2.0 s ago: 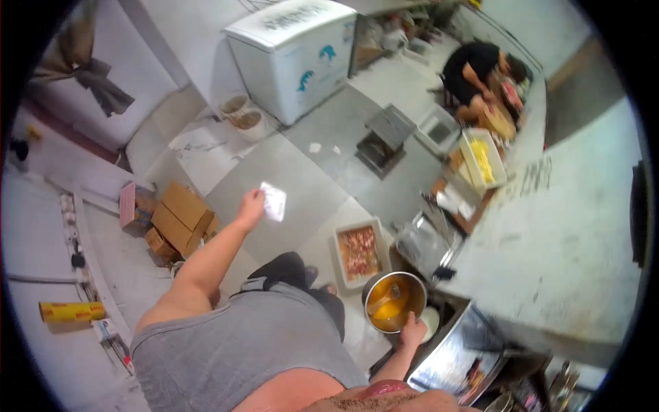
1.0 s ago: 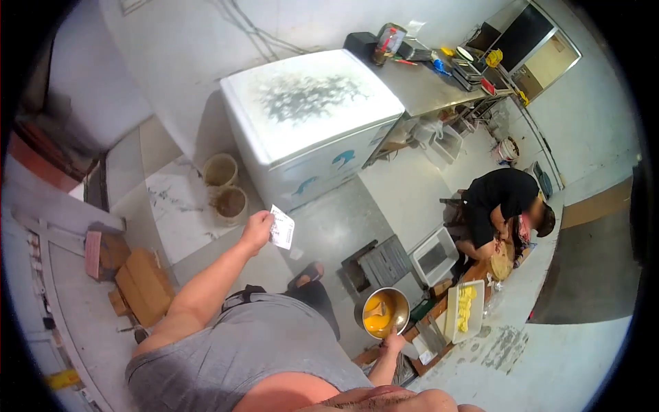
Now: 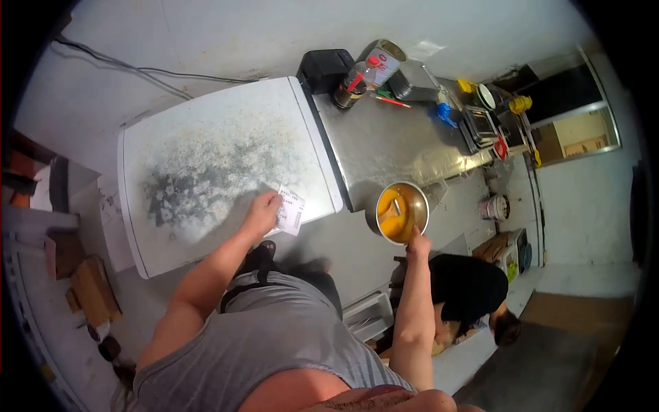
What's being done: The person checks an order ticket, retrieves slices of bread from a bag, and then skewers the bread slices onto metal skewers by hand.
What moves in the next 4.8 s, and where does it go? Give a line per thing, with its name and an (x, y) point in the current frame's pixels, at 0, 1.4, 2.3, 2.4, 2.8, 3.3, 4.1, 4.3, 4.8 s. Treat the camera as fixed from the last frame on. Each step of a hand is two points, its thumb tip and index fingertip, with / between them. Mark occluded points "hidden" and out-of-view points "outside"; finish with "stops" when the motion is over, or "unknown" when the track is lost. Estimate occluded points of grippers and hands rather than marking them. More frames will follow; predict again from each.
steel pot of yellow liquid with brush: (401, 213) (407, 152) stops
white paper order ticket: (289, 210) (353, 167) (358, 176) (357, 177) (359, 178) stops
left hand: (279, 199)/(283, 201) (357, 156)/(350, 156) (354, 171)/(351, 172) (355, 172)/(350, 173) (358, 176)/(353, 175) stops
right hand: (416, 224)/(411, 232) (413, 274)/(412, 277) (415, 251)/(412, 255) (416, 250)/(414, 256) (414, 255)/(411, 262) (416, 254)/(412, 259) (418, 249)/(415, 253) stops

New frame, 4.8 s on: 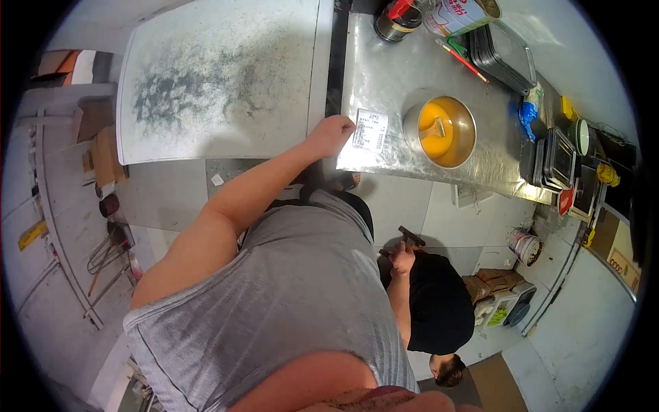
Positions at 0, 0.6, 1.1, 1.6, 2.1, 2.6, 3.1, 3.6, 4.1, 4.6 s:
left hand: (353, 130)/(351, 128) (355, 155)/(350, 157) (428, 227)/(421, 224) (482, 281)/(475, 274) (517, 261)/(514, 257) (536, 291)/(535, 287) (538, 275)/(538, 269) (550, 277)/(549, 275) (542, 280)/(542, 277) (523, 306)/(522, 303)
right hand: (401, 242)/(397, 244) (402, 242)/(397, 244) (425, 241)/(420, 236) (483, 280)/(479, 273) (518, 299)/(517, 292) (524, 326)/(524, 321) (504, 325)/(503, 322) (489, 318)/(486, 317) (490, 317)/(489, 316) (508, 333)/(507, 331)

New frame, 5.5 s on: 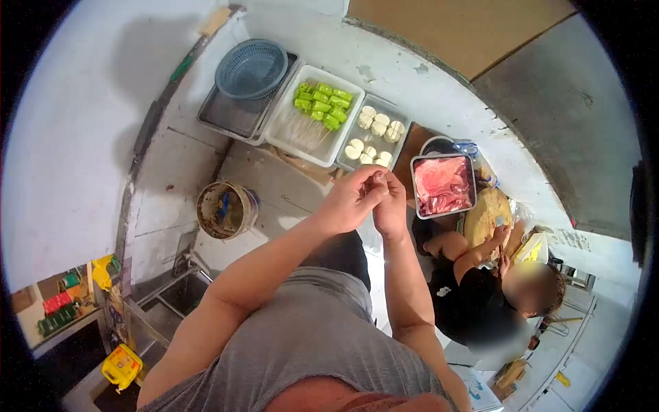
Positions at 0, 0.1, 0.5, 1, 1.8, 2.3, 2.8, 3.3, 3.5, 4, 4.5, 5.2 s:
left hand: (382, 191)/(385, 172) (380, 204)/(384, 184) (377, 220)/(382, 198) (377, 214)/(383, 199) (371, 207)/(380, 199) (366, 202)/(377, 198) (257, 223)/(262, 221) (247, 255)/(247, 256) (265, 272)/(265, 272) (277, 272)/(276, 274) (283, 265)/(284, 267) (286, 258)/(286, 259)
right hand: (376, 174)/(367, 174) (376, 185)/(366, 184) (371, 199)/(363, 197) (370, 200)/(365, 194) (368, 200)/(364, 196) (368, 200)/(363, 193) (393, 231)/(389, 232) (381, 158)/(384, 162) (373, 148)/(372, 140) (369, 133)/(364, 131) (383, 137)/(380, 135) (393, 150)/(391, 145)

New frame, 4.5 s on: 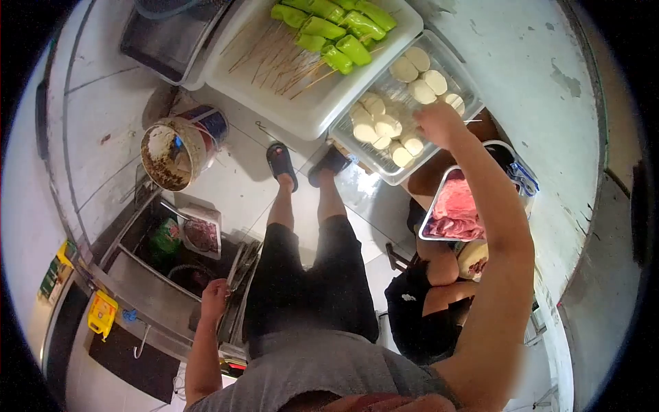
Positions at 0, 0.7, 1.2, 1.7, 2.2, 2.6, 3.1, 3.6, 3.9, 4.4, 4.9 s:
bunch of bread slice skewers: (427, 88) (428, 93) (416, 204) (366, 408) outside outside outside outside outside outside outside
left hand: (224, 285)/(226, 281) (226, 281)/(227, 276) (205, 266)/(207, 259) outside/(363, 401) outside outside outside/(364, 408) (418, 378)/(419, 375) (421, 373)/(423, 369) (410, 379)/(411, 377) (390, 388)/(389, 386)
right hand: (425, 128)/(422, 120) (431, 151)/(432, 139) (422, 259)/(437, 254) (322, 403)/(330, 400) outside (322, 406)/(323, 401) outside outside/(348, 411) (348, 411)/(349, 410) outside/(362, 411) outside/(363, 411)

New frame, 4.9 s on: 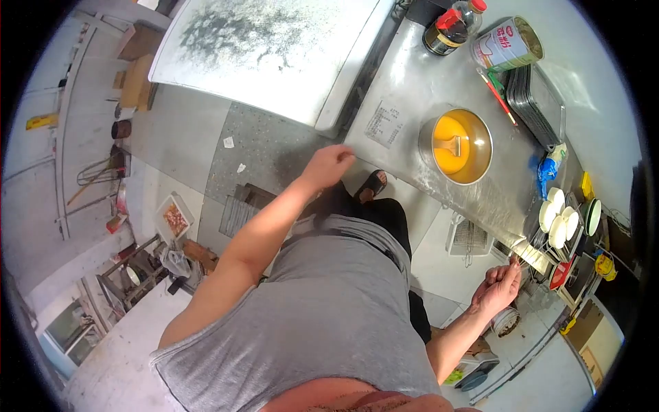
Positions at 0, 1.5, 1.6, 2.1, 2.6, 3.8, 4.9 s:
bunch of bread slice skewers: (556, 219) (553, 180) (521, 142) (326, 98) (132, 201) (69, 222) (102, 292)
left hand: (351, 159)/(349, 153) (399, 173)/(399, 166) (422, 181)/(425, 174) (391, 146)/(400, 148) (159, 176)/(169, 166) (186, 220)/(192, 220) (112, 222)/(115, 217)
right hand: (517, 264)/(513, 255) (505, 238)/(504, 234) (483, 223)/(484, 216) (394, 182)/(386, 171) (178, 179)/(187, 184) (72, 200)/(74, 199) (93, 279)/(94, 277)

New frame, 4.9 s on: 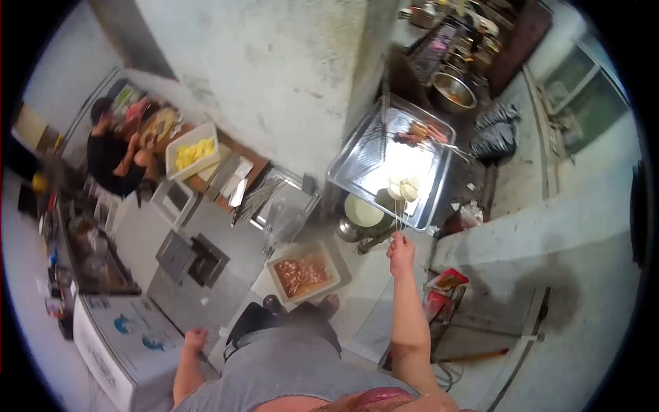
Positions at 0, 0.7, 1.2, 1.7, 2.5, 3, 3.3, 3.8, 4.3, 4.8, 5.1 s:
left hand: (205, 329)/(205, 332) (196, 386)/(200, 389) (102, 305)/(104, 304) (68, 288)/(71, 289) (59, 199)/(61, 200) (68, 185)/(69, 189) (75, 174)/(75, 177) (79, 142)/(80, 144) (88, 126)/(88, 128) (109, 95)/(110, 97) (115, 96)/(115, 98)
right hand: (399, 233)/(395, 236) (385, 271)/(371, 277) (216, 269)/(219, 272) (124, 245)/(128, 246) (84, 176)/(86, 178) (84, 145)/(87, 144) (81, 147)/(84, 147) (93, 135)/(96, 137) (106, 123)/(107, 126) (102, 126)/(102, 130) (112, 128)/(112, 132)

